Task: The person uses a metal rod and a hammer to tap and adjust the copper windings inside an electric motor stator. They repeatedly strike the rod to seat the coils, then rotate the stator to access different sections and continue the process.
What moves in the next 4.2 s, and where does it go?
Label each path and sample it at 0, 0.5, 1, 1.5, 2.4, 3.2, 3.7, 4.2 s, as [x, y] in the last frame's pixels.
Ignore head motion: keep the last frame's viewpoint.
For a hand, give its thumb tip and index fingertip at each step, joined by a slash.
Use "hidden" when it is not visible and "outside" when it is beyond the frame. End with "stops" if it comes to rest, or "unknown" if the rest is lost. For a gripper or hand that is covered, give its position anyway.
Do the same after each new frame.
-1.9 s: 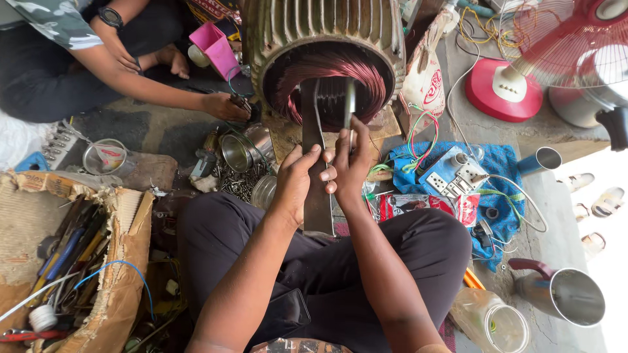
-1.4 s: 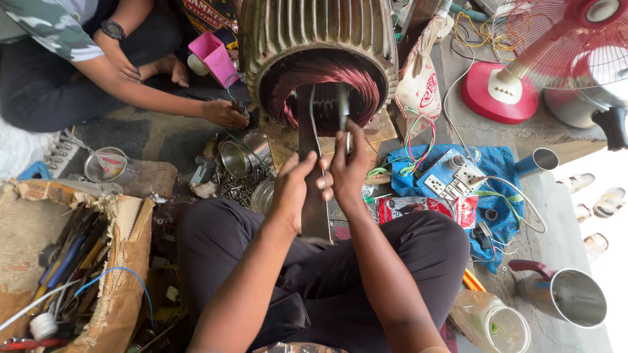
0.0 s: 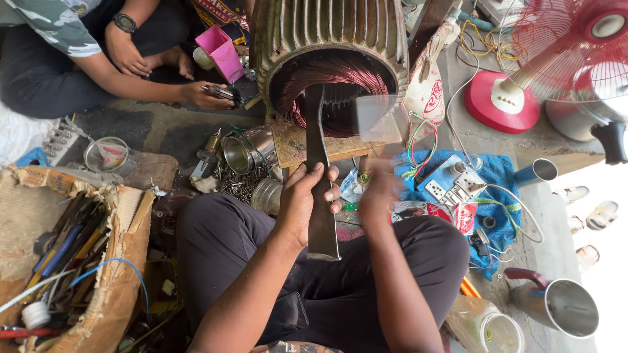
shiny steel rod: [377, 137] [339, 138] [339, 142] [340, 128] [350, 139] [353, 147] [382, 146] [352, 144]
left hand: [317, 165]/[319, 168] [324, 172]/[329, 174] [323, 180]/[329, 178] [325, 164]/[330, 166] [321, 156]/[322, 156] [319, 161]/[321, 160] stops
right hand: [372, 159]/[384, 138] [345, 165]/[349, 154] [343, 169]/[348, 156] [344, 156]/[346, 139] [345, 165]/[358, 139] [350, 167]/[365, 144] [366, 172]/[387, 154] [344, 169]/[354, 148]

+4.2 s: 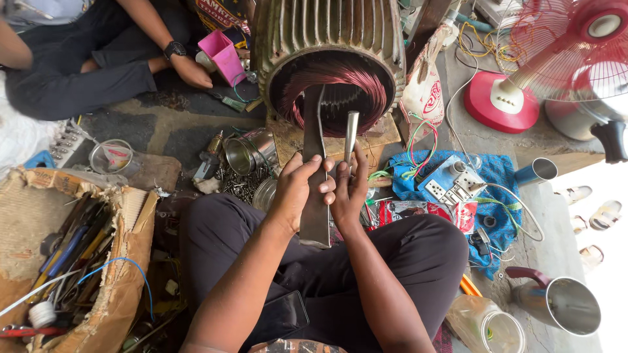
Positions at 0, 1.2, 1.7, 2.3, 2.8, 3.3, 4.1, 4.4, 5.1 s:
shiny steel rod: [350, 142] [333, 150] [363, 141] [360, 142] [361, 141] [338, 143] [355, 145] [325, 142] [326, 145]
right hand: [344, 168]/[353, 147] [335, 172]/[340, 142] [353, 162]/[368, 143] [353, 163]/[367, 144] [353, 164]/[367, 143] [335, 168]/[344, 143] [340, 166]/[348, 146] [324, 175]/[333, 143] [326, 175]/[335, 144]

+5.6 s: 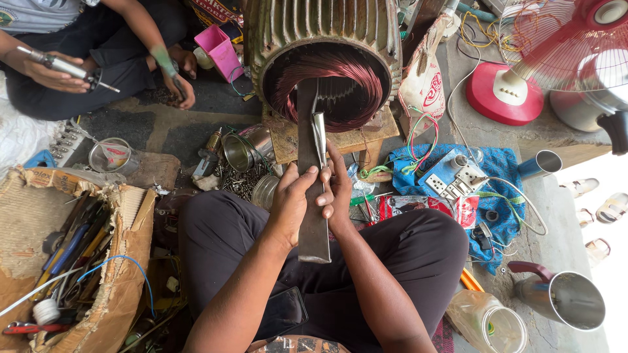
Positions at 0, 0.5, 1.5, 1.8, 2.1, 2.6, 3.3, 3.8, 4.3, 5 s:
shiny steel rod: [321, 143] [319, 146] [370, 148] [330, 146] [342, 138] [387, 140] [323, 127] [328, 132] [320, 134] [391, 142]
left hand: [314, 169]/[318, 166] [312, 172]/[319, 169] [310, 171]/[310, 170] [310, 170]/[313, 169] [312, 173]/[312, 172] [312, 172]/[312, 171] [312, 169]/[314, 169] [308, 165]/[310, 162] [307, 156]/[309, 158] [313, 158]/[314, 158]
right hand: [321, 173]/[330, 144] [319, 175]/[330, 145] [346, 169]/[361, 153] [330, 168]/[339, 144] [346, 160]/[362, 139] [367, 157]/[369, 157] [326, 158]/[333, 144] [331, 148]/[332, 146] [330, 159]/[330, 149] [366, 155]/[365, 151]

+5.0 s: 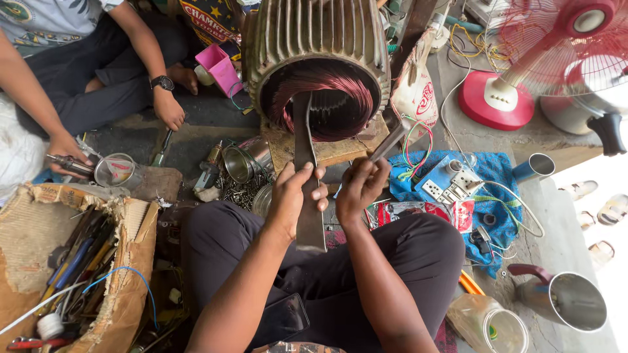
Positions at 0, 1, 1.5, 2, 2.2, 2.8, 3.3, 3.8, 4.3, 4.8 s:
flat dark metal bar: [307, 171] [304, 173] [307, 172] [309, 175] [308, 176] [305, 172] [307, 171] [305, 169] [303, 189] [305, 168]
shiny steel rod: [384, 147] [371, 141] [369, 140] [386, 142] [381, 144] [320, 142] [353, 141] [317, 143] [332, 148] [363, 140]
left hand: [309, 165]/[309, 165] [306, 167]/[308, 169] [309, 166]/[309, 169] [311, 171]/[309, 174] [311, 172]/[309, 174] [307, 165]/[310, 165] [306, 162]/[307, 163] [308, 164]/[312, 165] [302, 182]/[305, 178] [308, 159]/[309, 162]
right hand: [360, 161]/[359, 157] [357, 159]/[356, 159] [354, 155]/[355, 154] [367, 158]/[370, 157] [365, 159]/[368, 158] [335, 159]/[335, 156] [349, 157]/[349, 147] [335, 163]/[327, 163] [330, 160]/[331, 155] [349, 157]/[344, 157]

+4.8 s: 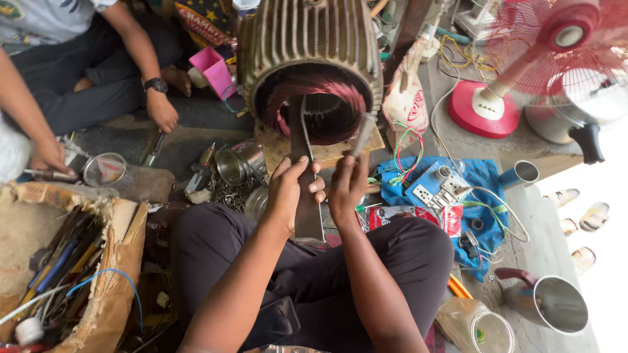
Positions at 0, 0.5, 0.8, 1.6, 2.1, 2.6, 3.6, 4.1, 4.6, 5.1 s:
flat dark metal bar: [303, 169] [301, 175] [302, 178] [298, 176] [296, 188] [297, 182] [299, 172] [303, 171] [297, 170] [302, 228]
shiny steel rod: [360, 141] [377, 149] [323, 148] [375, 155] [310, 148] [370, 145] [348, 141] [354, 138] [317, 142] [339, 189]
left hand: [306, 161]/[307, 163] [304, 165]/[304, 169] [301, 163]/[304, 163] [300, 169]/[300, 170] [299, 185]/[303, 185] [299, 177]/[299, 182] [299, 162]/[300, 166] [302, 160]/[303, 163] [295, 153]/[302, 156] [313, 244]/[323, 235]
right hand: [347, 159]/[342, 159] [364, 164]/[356, 161] [323, 154]/[321, 155] [352, 167]/[345, 170] [314, 170]/[316, 167] [354, 164]/[354, 158] [342, 159]/[337, 157] [347, 157]/[343, 149] [322, 161]/[319, 158] [314, 215]/[325, 209]

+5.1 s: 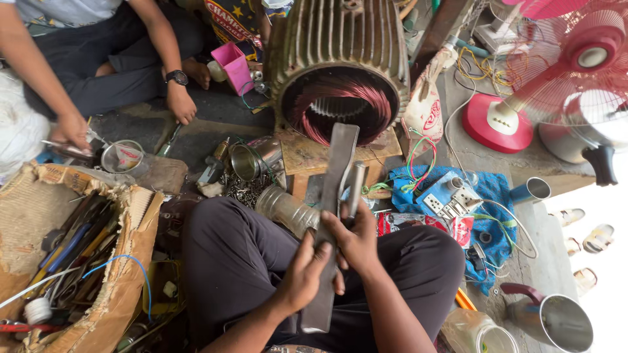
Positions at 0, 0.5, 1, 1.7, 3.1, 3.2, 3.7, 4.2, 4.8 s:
flat dark metal bar: [329, 226] [471, 150] [409, 168] [380, 202] stops
shiny steel rod: [355, 192] [493, 144] [411, 142] hidden hidden hidden hidden hidden hidden
finned motor stator with copper windings: [339, 69] [339, 69] [339, 69] [341, 57] [332, 43] [336, 39] [358, 51] [355, 55] [346, 56]
left hand: [328, 243]/[337, 235] [288, 190]/[289, 190] [278, 131]/[275, 131] [260, 68]/[268, 53] [301, 98]/[292, 90] [312, 102]/[301, 93] [328, 14]/[314, 26] [347, 4]/[324, 45] [329, 17]/[319, 42]
right hand: [328, 215]/[339, 210] [473, 132]/[484, 131] [403, 155]/[415, 147] [428, 96]/[418, 89] [359, 5]/outside [360, 12]/outside outside outside outside/[400, 1]

